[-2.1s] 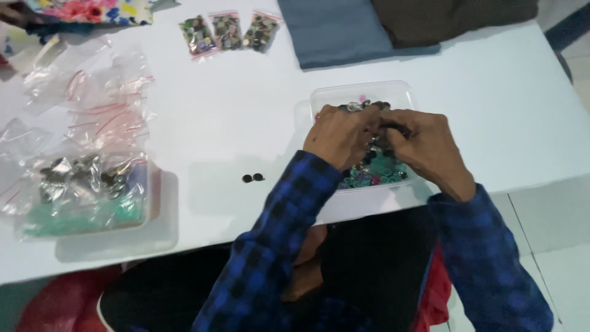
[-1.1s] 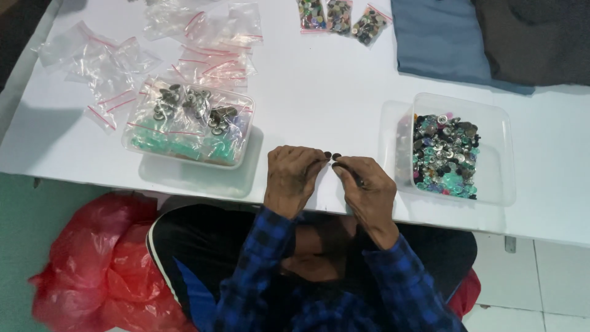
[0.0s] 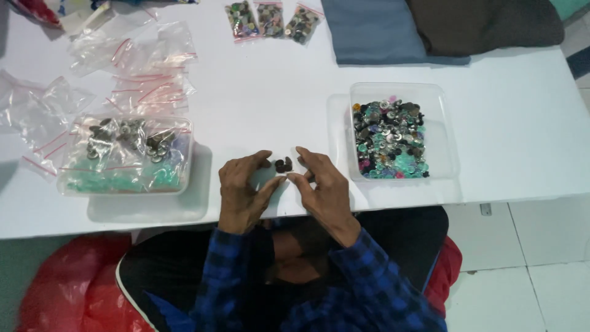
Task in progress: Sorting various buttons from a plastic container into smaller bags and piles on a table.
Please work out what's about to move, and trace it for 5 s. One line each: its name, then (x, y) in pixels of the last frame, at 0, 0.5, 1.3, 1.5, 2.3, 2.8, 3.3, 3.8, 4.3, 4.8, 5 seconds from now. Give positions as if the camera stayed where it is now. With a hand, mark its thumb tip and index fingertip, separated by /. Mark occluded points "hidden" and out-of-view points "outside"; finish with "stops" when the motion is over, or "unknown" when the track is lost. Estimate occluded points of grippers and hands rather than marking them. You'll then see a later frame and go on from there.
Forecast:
dark metal button: hidden hidden hidden hidden hidden hidden (400, 113) (306, 166) (273, 171) stops
dark metal button: hidden hidden hidden hidden hidden hidden (415, 113) (318, 174) (283, 175) stops
left hand: (282, 176)/(270, 153) (367, 152)/(371, 148) (366, 117)/(376, 113) (372, 129)/(376, 134) (376, 125)/(385, 117) (393, 123)/(393, 119) (406, 114)/(413, 109) (299, 170)/(299, 165) (270, 176)/(268, 171) (276, 175)/(271, 166) (277, 178)/(271, 167)
right hand: (290, 173)/(298, 147) (407, 147)/(404, 142) (404, 124)/(401, 114) (406, 130)/(403, 121) (405, 128)/(399, 112) (406, 128)/(400, 114) (418, 116)/(414, 109) (329, 178)/(327, 168) (287, 174)/(287, 163) (287, 173)/(287, 158) (286, 172)/(286, 158)

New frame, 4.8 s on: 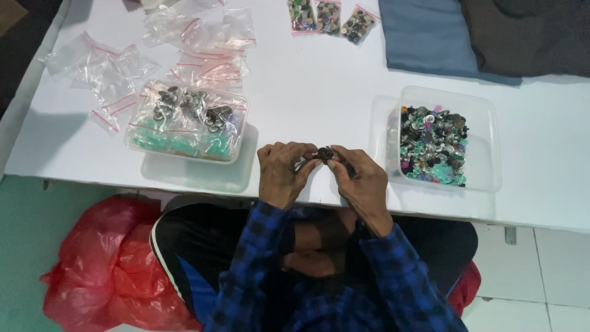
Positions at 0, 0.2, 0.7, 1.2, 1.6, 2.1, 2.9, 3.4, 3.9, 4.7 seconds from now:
dark metal button: (327, 159) (327, 159) (329, 159) (342, 159) hidden hidden hidden hidden hidden hidden
left hand: (321, 162)/(317, 152) (321, 164)/(317, 153) (320, 166)/(316, 154) (328, 169)/(319, 145) (383, 155)/(386, 145) (423, 133)/(423, 133) (426, 126)/(434, 126) (422, 129)/(433, 124) (420, 129)/(437, 124) (422, 137)/(436, 119)
right hand: (331, 161)/(333, 147) (330, 160)/(332, 147) (332, 162)/(333, 147) (350, 167)/(355, 146) (448, 145)/(436, 140) (441, 132)/(433, 130) (466, 136)/(451, 132) (453, 135)/(442, 128) (425, 144)/(430, 141) (448, 135)/(431, 132)

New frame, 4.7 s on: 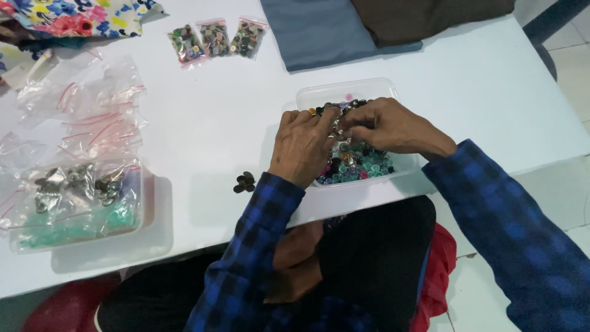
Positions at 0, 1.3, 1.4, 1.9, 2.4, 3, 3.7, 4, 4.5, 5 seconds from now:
left hand: (330, 139)/(336, 118) (333, 139)/(338, 128) (331, 142)/(336, 129) (333, 136)/(338, 135) (329, 131)/(334, 131) (325, 131)/(333, 129) (327, 132)/(334, 131) (328, 131)/(332, 133) (328, 134)/(332, 133) (330, 137)/(339, 129)
right hand: (348, 133)/(334, 133) (344, 138)/(342, 141) (343, 140)/(339, 142) (382, 129)/(374, 132) (371, 131)/(363, 127) (377, 119)/(369, 123) (358, 117)/(341, 103) (346, 133)/(341, 121) (350, 123)/(347, 119) (340, 140)/(333, 126)

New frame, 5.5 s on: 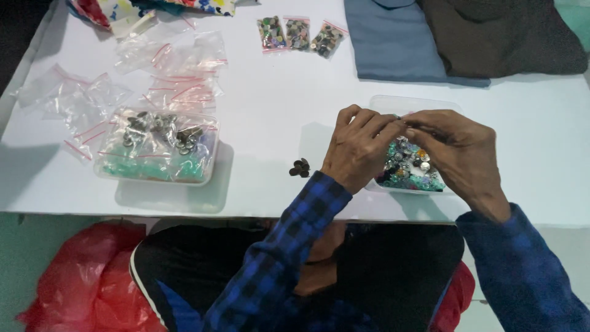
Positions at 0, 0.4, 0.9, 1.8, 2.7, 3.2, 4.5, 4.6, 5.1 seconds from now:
small clear zip bag: hidden hidden hidden hidden (197, 60) (219, 66) (281, 106) (285, 108) (307, 123)
dark metal button: hidden (304, 166) (292, 174) (290, 181) hidden hidden hidden hidden hidden
dark metal button: (404, 124) (333, 179) (299, 173) (299, 181) hidden hidden hidden hidden hidden
left hand: (385, 126)/(402, 124) (299, 166)/(302, 168) (292, 179)/(288, 175) (283, 183)/(276, 177) (254, 154)/(238, 124) (256, 153)/(243, 124) (287, 124)/(265, 109) (287, 126)/(257, 106) (307, 114)/(309, 119)
right hand: (405, 135)/(405, 119) (339, 184)/(331, 172) (306, 177)/(299, 172) (314, 177)/(312, 166) (224, 85)/(207, 49) (239, 81)/(241, 79) (301, 102)/(297, 94) (309, 110)/(306, 102) (319, 126)/(309, 121)

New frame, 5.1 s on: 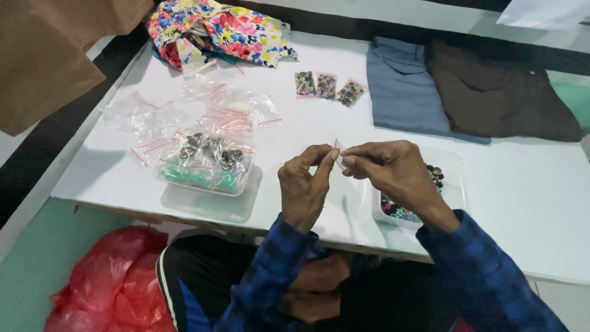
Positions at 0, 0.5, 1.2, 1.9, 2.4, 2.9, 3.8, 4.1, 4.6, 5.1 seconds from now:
small clear zip bag: (338, 157) (343, 162) (341, 176) (337, 185) (326, 185) (310, 173) (318, 168) (315, 167) (311, 170) (310, 175)
left hand: (338, 150)/(339, 155) (324, 159)/(336, 141) (339, 190)/(333, 180) (331, 190)/(329, 189) (308, 184)/(312, 190) (302, 175)/(303, 165) (313, 173)/(310, 164) (307, 172)/(308, 161) (305, 175)/(305, 157) (314, 179)/(310, 160)
right hand: (346, 160)/(338, 156) (362, 177)/(348, 171) (353, 197)/(346, 180) (347, 193)/(347, 183) (333, 196)/(327, 155) (337, 200)/(317, 189) (328, 192)/(332, 184) (331, 188)/(334, 181) (318, 172)/(323, 160) (319, 167)/(318, 158)

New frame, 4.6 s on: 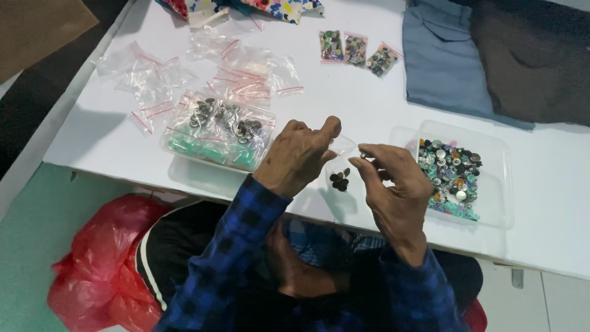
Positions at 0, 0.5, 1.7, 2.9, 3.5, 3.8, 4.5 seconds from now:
small clear zip bag: (341, 152) (341, 159) (328, 141) (335, 158) (330, 149) stops
left hand: (331, 157)/(334, 136) (341, 162)/(342, 141) (321, 145)/(316, 138) (333, 156)/(335, 145) (321, 153)/(322, 144) (323, 156)/(325, 148) (319, 154)/(318, 145)
right hand: (353, 157)/(362, 144) (353, 150)/(352, 140) (353, 172)/(343, 169) (348, 145)/(343, 135) (347, 191)/(345, 187) (354, 186)/(353, 180) (347, 168)/(351, 160)

